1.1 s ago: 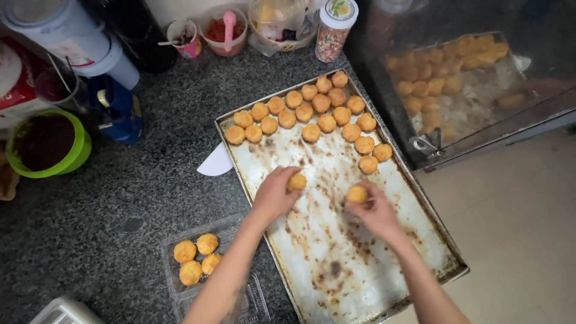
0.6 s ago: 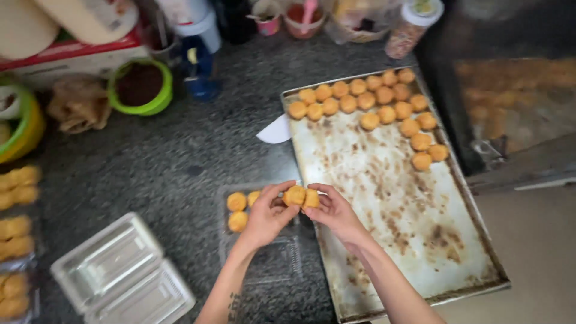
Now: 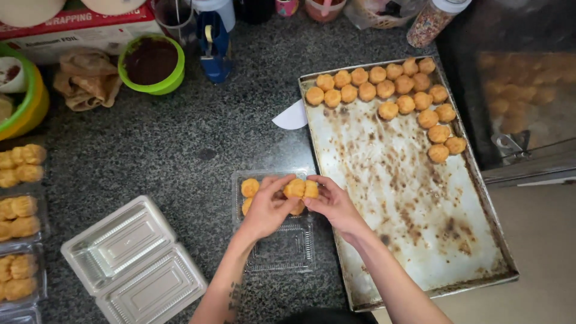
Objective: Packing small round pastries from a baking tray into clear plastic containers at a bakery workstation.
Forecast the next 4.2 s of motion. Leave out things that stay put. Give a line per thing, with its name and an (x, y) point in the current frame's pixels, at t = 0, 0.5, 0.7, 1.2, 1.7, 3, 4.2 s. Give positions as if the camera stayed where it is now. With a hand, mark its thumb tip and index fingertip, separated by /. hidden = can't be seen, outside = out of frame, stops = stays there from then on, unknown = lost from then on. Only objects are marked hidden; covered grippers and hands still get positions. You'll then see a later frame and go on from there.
small round golden pastry: (294, 188) (291, 181) (285, 183) (282, 185) (261, 207) outside outside
small round golden pastry: (311, 189) (305, 179) (297, 182) (296, 182) (275, 202) outside outside
clear plastic clamshell container: (275, 222) (275, 222) (275, 222) (275, 222) (256, 246) outside outside
left hand: (297, 200)/(294, 176) (286, 192)/(290, 159) (281, 194)/(284, 170) (229, 204)/(218, 191) (211, 255)/(209, 239) outside (178, 319)/(172, 313)
right hand: (304, 201)/(310, 177) (305, 192)/(305, 164) (299, 196)/(299, 177) (312, 197)/(315, 183) (297, 217)/(294, 212) outside (233, 275)/(230, 264)

